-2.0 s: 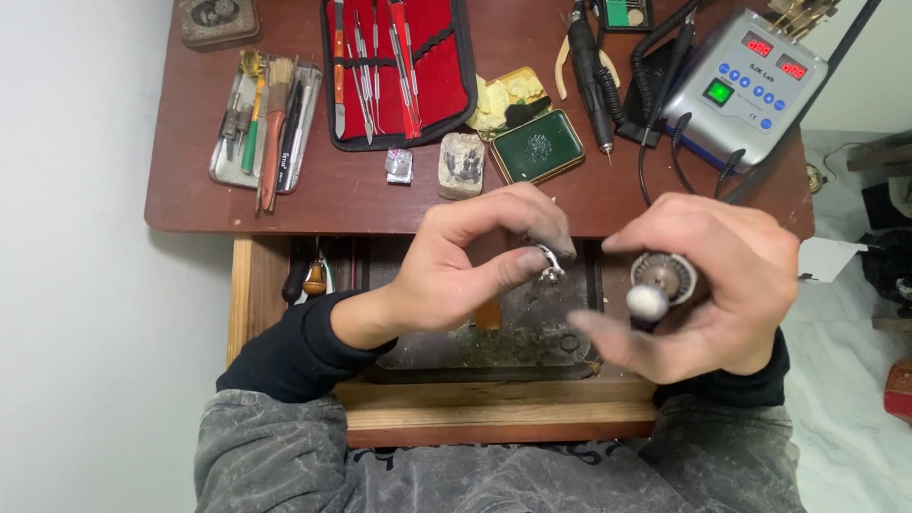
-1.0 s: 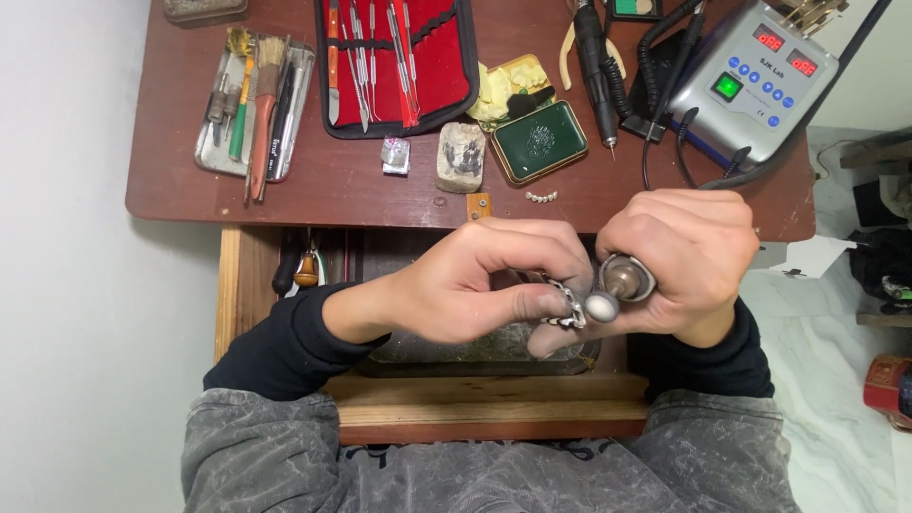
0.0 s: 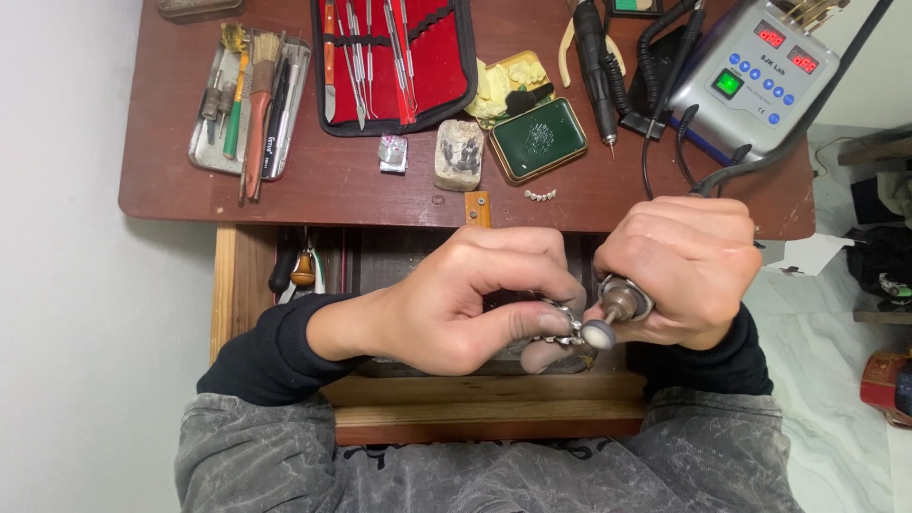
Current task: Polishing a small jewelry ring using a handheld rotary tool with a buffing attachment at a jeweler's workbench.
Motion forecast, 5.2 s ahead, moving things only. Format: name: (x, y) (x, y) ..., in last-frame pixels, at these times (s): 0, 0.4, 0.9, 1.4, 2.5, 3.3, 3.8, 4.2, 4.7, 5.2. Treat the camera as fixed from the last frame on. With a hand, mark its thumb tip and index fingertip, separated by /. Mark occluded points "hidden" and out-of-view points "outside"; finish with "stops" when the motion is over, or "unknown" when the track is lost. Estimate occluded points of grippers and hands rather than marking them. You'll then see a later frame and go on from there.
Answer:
silver chain-link jewelry piece: (570, 325) (572, 314) (570, 321) (572, 313) (571, 311) (575, 319) (575, 320) (573, 320) (579, 343) (578, 346)
left hand: (564, 312)/(582, 313) (570, 308)/(583, 305) (570, 314)/(581, 314) (567, 306)/(585, 303) (565, 300)/(581, 290) (568, 311)/(581, 303) (568, 310)/(584, 303) (566, 312)/(584, 305) (576, 338)/(598, 336) (573, 339)/(597, 341)
right hand: (587, 323)/(605, 264) (578, 333)/(612, 265) (587, 337)/(610, 270) (575, 340)/(613, 268) (560, 328)/(610, 278) (572, 342)/(614, 277) (571, 342)/(617, 280) (558, 352)/(612, 277) (557, 391)/(618, 283) (554, 399)/(613, 279)

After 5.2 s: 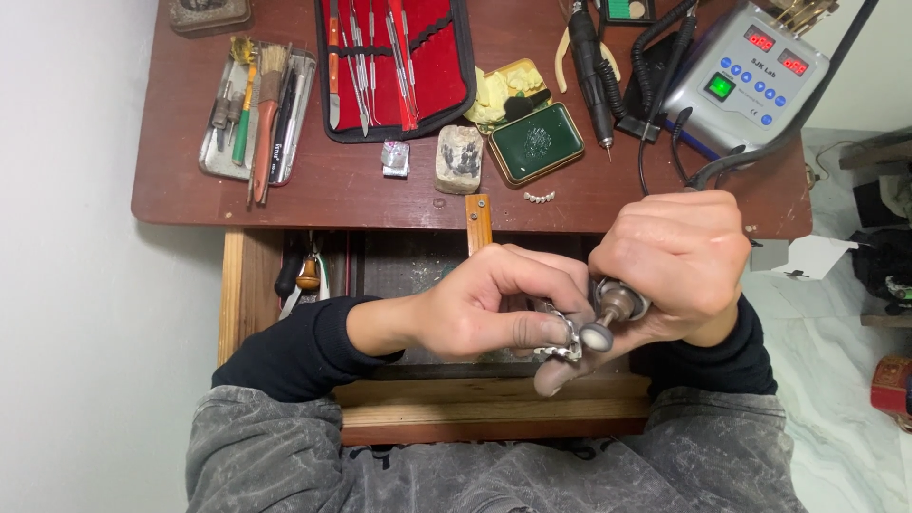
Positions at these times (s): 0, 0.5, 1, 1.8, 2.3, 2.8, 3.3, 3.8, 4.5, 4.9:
rotary handpiece with white buffing wheel: (616, 305) (612, 305) (612, 303) (630, 294) (622, 299) (619, 296) (618, 296) (622, 297) (621, 311) (620, 312)
left hand: (567, 331)/(592, 334) (567, 335)/(591, 338) (564, 333)/(588, 332) (562, 321)/(582, 306) (564, 315)/(569, 311) (561, 317)/(568, 309) (565, 319)/(571, 311) (566, 328)/(569, 319) (572, 334)/(576, 328) (573, 337)/(578, 328)
right hand: (550, 391)/(606, 274) (546, 389)/(605, 278) (553, 378)/(609, 280) (569, 324)/(621, 270) (577, 343)/(617, 275) (571, 347)/(611, 271) (561, 369)/(613, 270) (570, 367)/(614, 266) (567, 382)/(612, 281) (564, 391)/(611, 282)

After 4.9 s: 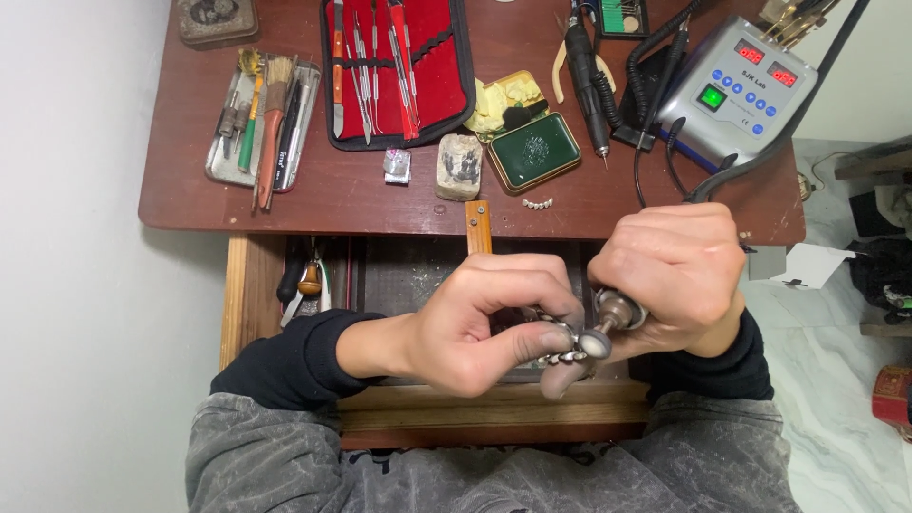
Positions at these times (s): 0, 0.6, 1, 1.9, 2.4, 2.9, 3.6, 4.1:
silver chain-link jewelry piece: (573, 345) (574, 343) (569, 346) (568, 341) (570, 342) (568, 343) (556, 280) (573, 275)
rotary handpiece with white buffing wheel: (616, 312) (615, 311) (632, 318) (613, 314) (616, 321) (626, 319) (637, 325) (644, 331)
left hand: (570, 336)/(575, 328) (565, 334)/(574, 326) (561, 331)/(571, 327) (562, 330)/(576, 333) (565, 332)/(578, 332) (559, 334)/(576, 330) (550, 273)/(559, 264) (522, 265)/(553, 257)
right hand: (562, 389)/(607, 284) (560, 388)/(606, 284) (582, 360)/(612, 287) (550, 385)/(607, 292) (551, 389)/(609, 299) (580, 360)/(611, 293) (527, 326)/(591, 274) (590, 338)/(584, 263)

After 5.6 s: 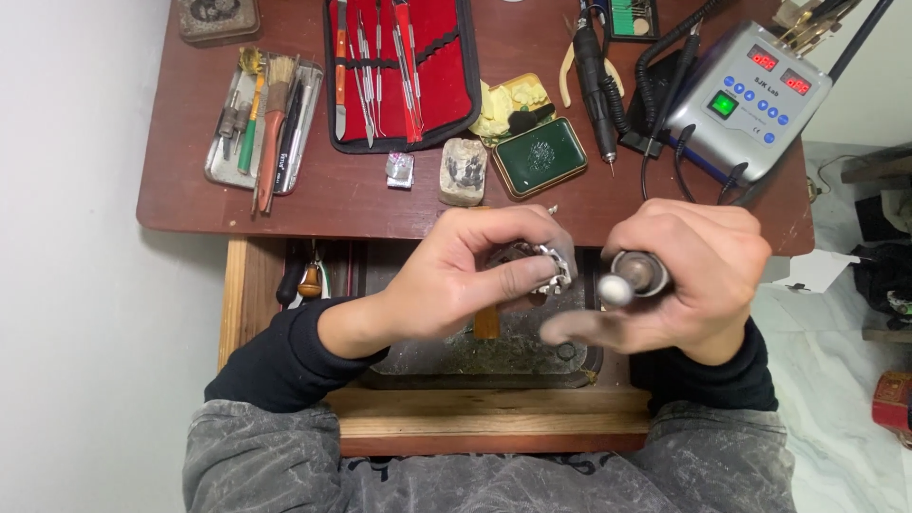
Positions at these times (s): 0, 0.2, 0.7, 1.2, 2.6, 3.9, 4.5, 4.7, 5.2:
silver chain-link jewelry piece: (557, 271) (561, 284) (569, 305) (570, 319) (574, 335) (574, 332) (576, 340) stops
rotary handpiece with white buffing wheel: (636, 275) (614, 271) (617, 291) (613, 306) (617, 308) (618, 310) stops
left hand: (553, 268)/(569, 266) (556, 279)/(571, 280) (563, 298)/(578, 297) (566, 312)/(577, 310) (570, 329)/(585, 326) (570, 325)/(585, 326) (572, 335)/(587, 335) stops
right hand: (538, 340)/(620, 260) (532, 327)/(606, 251) (541, 328)/(605, 276) (549, 342)/(602, 283) (538, 367)/(607, 288) (548, 371)/(604, 287) (544, 375)/(606, 289) (552, 378)/(605, 287) (560, 377)/(605, 291)

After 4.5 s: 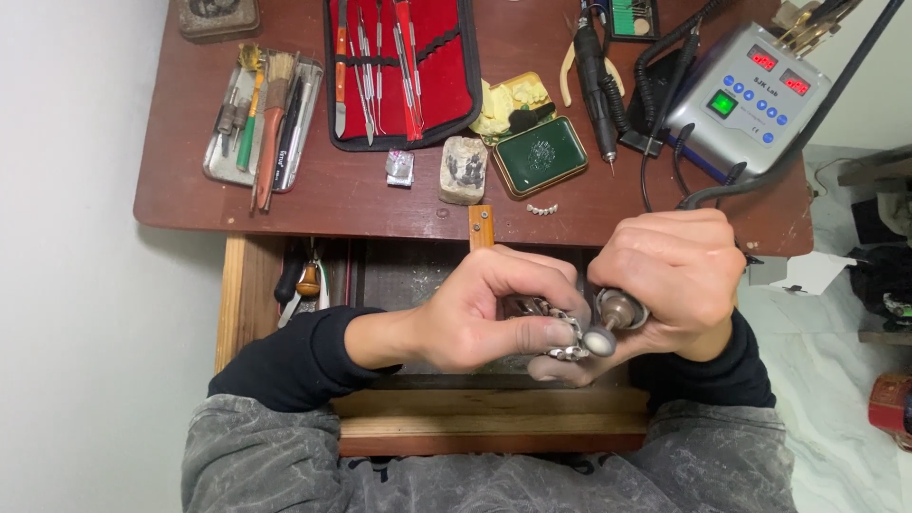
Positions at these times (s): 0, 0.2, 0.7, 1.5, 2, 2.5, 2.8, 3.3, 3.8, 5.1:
silver chain-link jewelry piece: (576, 339) (575, 340) (575, 342) (577, 339) (577, 345) (571, 350) (571, 343) (569, 337) (565, 315) (557, 285)
rotary handpiece with white buffing wheel: (617, 312) (617, 313) (619, 315) (618, 317) (614, 316) (622, 316) (619, 313) (616, 312) (625, 320) (625, 350)
left hand: (571, 333)/(586, 333) (572, 332)/(583, 332) (571, 336)/(584, 335) (571, 331)/(582, 335) (574, 339)/(585, 342) (567, 345)/(580, 344) (564, 337)/(579, 337) (563, 333)/(579, 333) (555, 308)/(573, 306) (560, 271)/(568, 258)
right hand: (544, 373)/(606, 288) (551, 377)/(604, 286) (559, 375)/(605, 289) (582, 365)/(604, 286) (563, 383)/(605, 290) (572, 372)/(603, 288) (563, 373)/(606, 290) (536, 377)/(601, 291) (587, 348)/(603, 286) (558, 369)/(578, 301)

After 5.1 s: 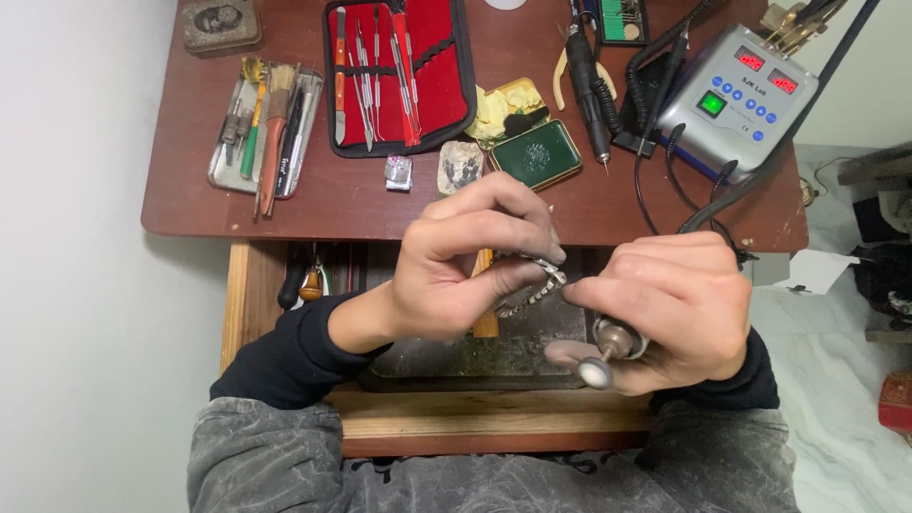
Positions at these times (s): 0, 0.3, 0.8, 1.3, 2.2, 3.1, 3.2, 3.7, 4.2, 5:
silver chain-link jewelry piece: (549, 279) (544, 279) (567, 299) (567, 324) (570, 327) (572, 333) (572, 334) (571, 337) (564, 340) (563, 342)
rotary handpiece with white buffing wheel: (616, 341) (623, 315) (614, 294) (610, 299) (610, 304) (614, 310) (612, 307) (612, 311) (621, 322) (611, 313)
left hand: (551, 266)/(558, 253) (541, 273)/(560, 270) (558, 294)/(573, 297) (563, 317)/(571, 318) (566, 323)/(570, 323) (565, 325)/(568, 325) (567, 328)/(571, 328) (564, 328)/(571, 329) (553, 336)/(570, 332) (554, 334)/(574, 338)
right hand: (551, 360)/(570, 295) (529, 356)/(602, 290) (529, 333)/(600, 269) (544, 351)/(600, 278) (540, 360)/(593, 279) (561, 364)/(598, 284) (558, 372)/(599, 283) (566, 370)/(597, 287) (589, 353)/(599, 290) (523, 364)/(599, 293)

